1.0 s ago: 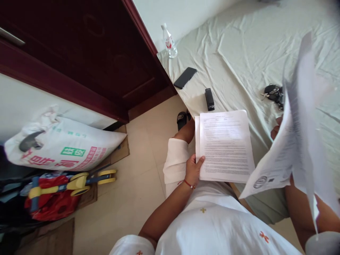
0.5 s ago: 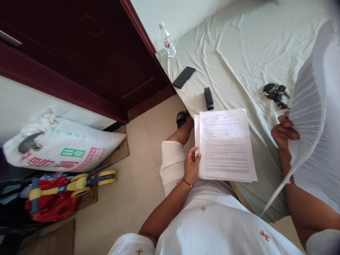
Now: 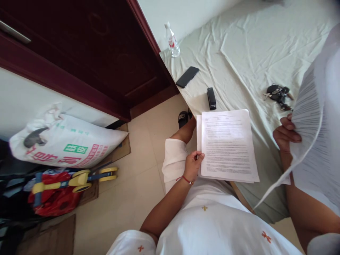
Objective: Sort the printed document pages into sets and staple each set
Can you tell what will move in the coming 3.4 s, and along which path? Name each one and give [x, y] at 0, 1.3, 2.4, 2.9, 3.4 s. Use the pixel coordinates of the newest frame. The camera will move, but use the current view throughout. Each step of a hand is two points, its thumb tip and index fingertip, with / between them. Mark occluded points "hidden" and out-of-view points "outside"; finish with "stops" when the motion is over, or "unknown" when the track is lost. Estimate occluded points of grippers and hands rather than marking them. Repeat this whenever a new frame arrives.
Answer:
stack of printed pages: [227, 146] [227, 149] [207, 147] [225, 146] [224, 147]
loose sheaf of white pages: [318, 127] [274, 133] [243, 137] [261, 131] [284, 123]
left hand: [206, 153]/[203, 155] [207, 155]/[208, 153] [203, 154]/[202, 158] [205, 154]/[199, 148] [209, 157]/[209, 154]
right hand: [290, 116]/[288, 120] [261, 126]/[264, 125] [257, 125]/[258, 126] unknown

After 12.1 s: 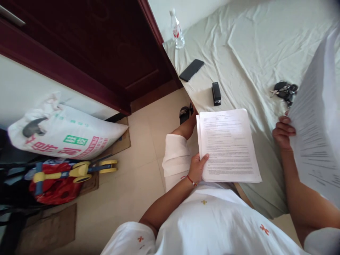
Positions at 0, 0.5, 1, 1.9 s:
stack of printed pages: [228, 146] [229, 145] [230, 145] [208, 152]
loose sheaf of white pages: [317, 124] [302, 126] [287, 128] [246, 144]
left hand: [210, 154]/[211, 153] [210, 153]/[212, 152] [210, 147]/[211, 146] [206, 144]/[205, 151]

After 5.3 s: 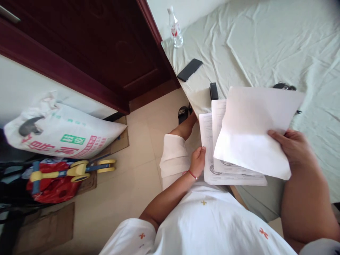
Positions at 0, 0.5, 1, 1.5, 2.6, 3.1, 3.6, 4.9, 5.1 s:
stack of printed pages: [209, 150] [209, 152] [207, 151] [207, 143] [214, 148] [233, 147] [232, 146] [230, 149] [231, 150]
loose sheaf of white pages: hidden hidden [249, 137] [243, 140] [256, 130] hidden hidden hidden hidden

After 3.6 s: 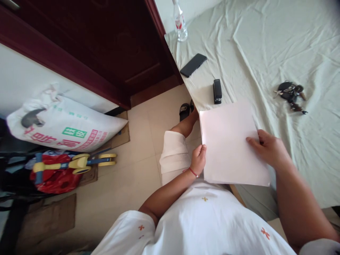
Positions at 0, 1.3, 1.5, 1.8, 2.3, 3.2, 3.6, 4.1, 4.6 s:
stack of printed pages: [233, 145] [231, 148] [231, 149] [232, 150] [231, 150] [229, 148] [236, 140] [239, 146] [245, 136]
left hand: [206, 145]/[205, 154] [205, 141]/[207, 150] [206, 138]/[206, 148] [205, 135]/[206, 145] [204, 134]/[207, 144] [210, 140]/[211, 145] [221, 155]/[218, 166] [224, 157]/[224, 165] [212, 126]/[209, 137]
right hand: [248, 139]/[251, 139] [207, 114]/[208, 118] [209, 114]/[209, 116] [209, 114]/[209, 117] [206, 114]/[205, 117] [214, 107]/[213, 113] [224, 97]/[223, 101] [228, 106]/[228, 110] [225, 100]/[224, 103]

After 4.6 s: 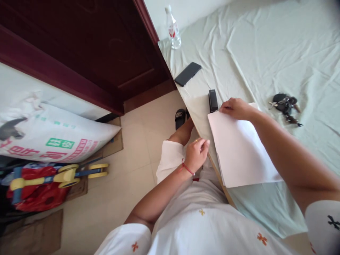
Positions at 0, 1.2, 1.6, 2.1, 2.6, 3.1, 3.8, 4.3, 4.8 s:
stack of printed pages: [242, 148] [240, 144] [241, 159] [241, 162] [240, 161] [236, 162] [238, 164] [245, 149] [242, 144]
left hand: [209, 140]/[206, 151] [213, 116]/[207, 102] [220, 120]/[213, 119] [222, 133]/[219, 132] [219, 132]/[216, 133] [218, 131]/[216, 127] [212, 125]/[211, 128] [210, 118]/[210, 116] [207, 115]/[207, 113]
right hand: [221, 110]/[220, 114] [223, 107]/[223, 112] [226, 115]/[224, 120] [247, 116]/[240, 119] unknown

